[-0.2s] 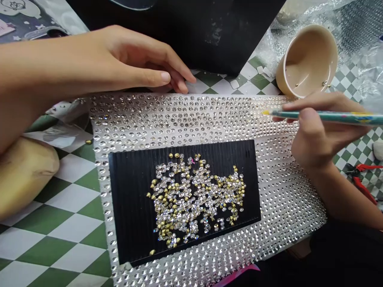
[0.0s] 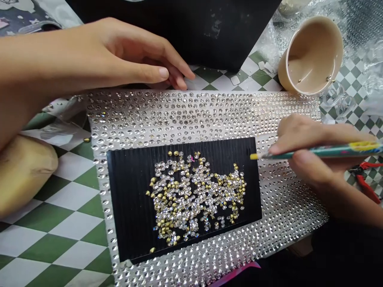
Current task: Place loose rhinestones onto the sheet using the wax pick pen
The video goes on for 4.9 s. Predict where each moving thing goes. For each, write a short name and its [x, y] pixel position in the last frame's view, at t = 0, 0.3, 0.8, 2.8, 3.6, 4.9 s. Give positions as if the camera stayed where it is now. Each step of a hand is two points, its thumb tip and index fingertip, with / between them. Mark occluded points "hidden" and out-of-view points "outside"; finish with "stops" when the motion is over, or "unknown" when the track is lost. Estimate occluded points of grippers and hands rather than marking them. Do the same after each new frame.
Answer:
teal wax pick pen with yellow tip: [320, 151] [312, 171] [319, 121] [303, 171] [315, 129] [309, 165]
right hand: [286, 145]/[273, 150] [272, 170]/[260, 179] [300, 111]/[288, 112] [270, 172]/[260, 184] [293, 123]/[281, 120] [270, 169]/[260, 178]

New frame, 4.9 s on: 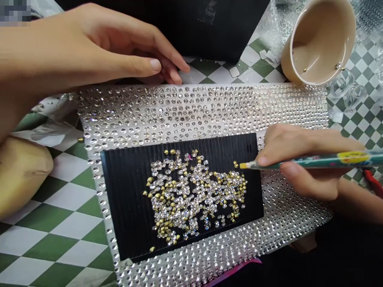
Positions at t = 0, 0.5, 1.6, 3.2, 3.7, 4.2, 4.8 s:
teal wax pick pen with yellow tip: [316, 162] [309, 176] [321, 157] [331, 105] [308, 189] [318, 161] [322, 111]
right hand: [272, 167]/[262, 176] [268, 178]/[259, 191] [284, 143]/[273, 143] [301, 97]/[290, 105] [264, 182]/[255, 191] [295, 141]/[277, 145] [290, 103]/[275, 110]

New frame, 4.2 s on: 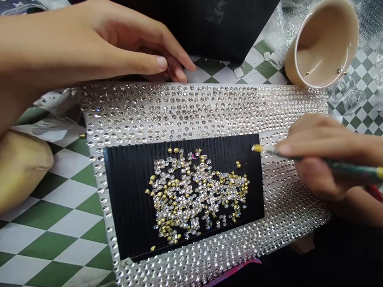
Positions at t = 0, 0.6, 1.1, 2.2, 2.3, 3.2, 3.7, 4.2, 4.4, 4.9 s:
teal wax pick pen with yellow tip: [322, 162] [325, 114] [313, 191] hidden hidden [318, 120] [326, 122] [305, 193] [313, 186] [345, 99]
right hand: [299, 142]/[281, 146] [293, 105]/[279, 112] [283, 173]/[266, 169] unknown

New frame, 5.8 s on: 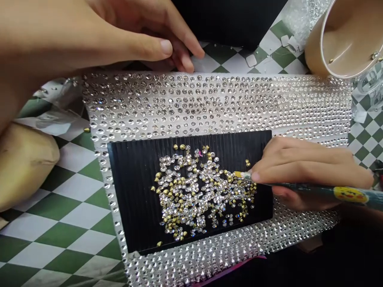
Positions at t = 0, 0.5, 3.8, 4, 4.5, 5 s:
teal wax pick pen with yellow tip: [312, 189] [354, 87] [356, 100] [375, 75] [367, 76] outside
left hand: [182, 57]/[192, 54] [186, 60]/[191, 59] [188, 60]/[196, 55] [194, 59]/[198, 57] [194, 55]/[196, 57] [189, 56]/[196, 57]
right hand: [263, 189]/[254, 189] [347, 85]/[331, 79] [352, 93]/[326, 95] [352, 70]/[339, 64] [320, 74]/[314, 66] [342, 76]/[341, 69]

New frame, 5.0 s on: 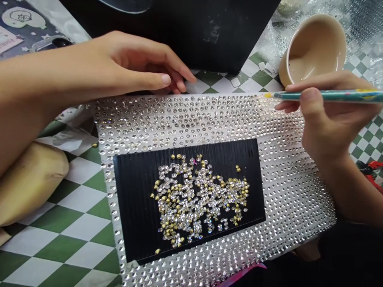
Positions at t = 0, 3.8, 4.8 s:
teal wax pick pen with yellow tip: [326, 96] [333, 109] [327, 122]
right hand: [301, 96]/[297, 92] [314, 112]/[309, 97] [285, 126]/[291, 111]

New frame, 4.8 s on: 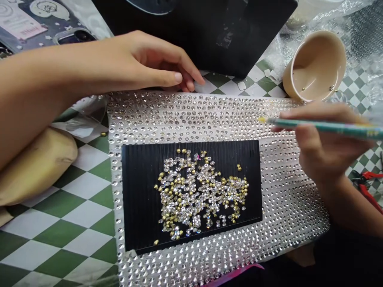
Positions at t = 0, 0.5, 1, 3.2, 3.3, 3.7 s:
teal wax pick pen with yellow tip: [324, 127] [287, 193] [319, 120] [293, 175] [288, 192] [285, 190]
right hand: [286, 129]/[292, 115] [241, 187]/[230, 184] [313, 119]/[306, 110] [254, 176]/[240, 171] [249, 182]/[236, 178] [239, 180]/[226, 179]

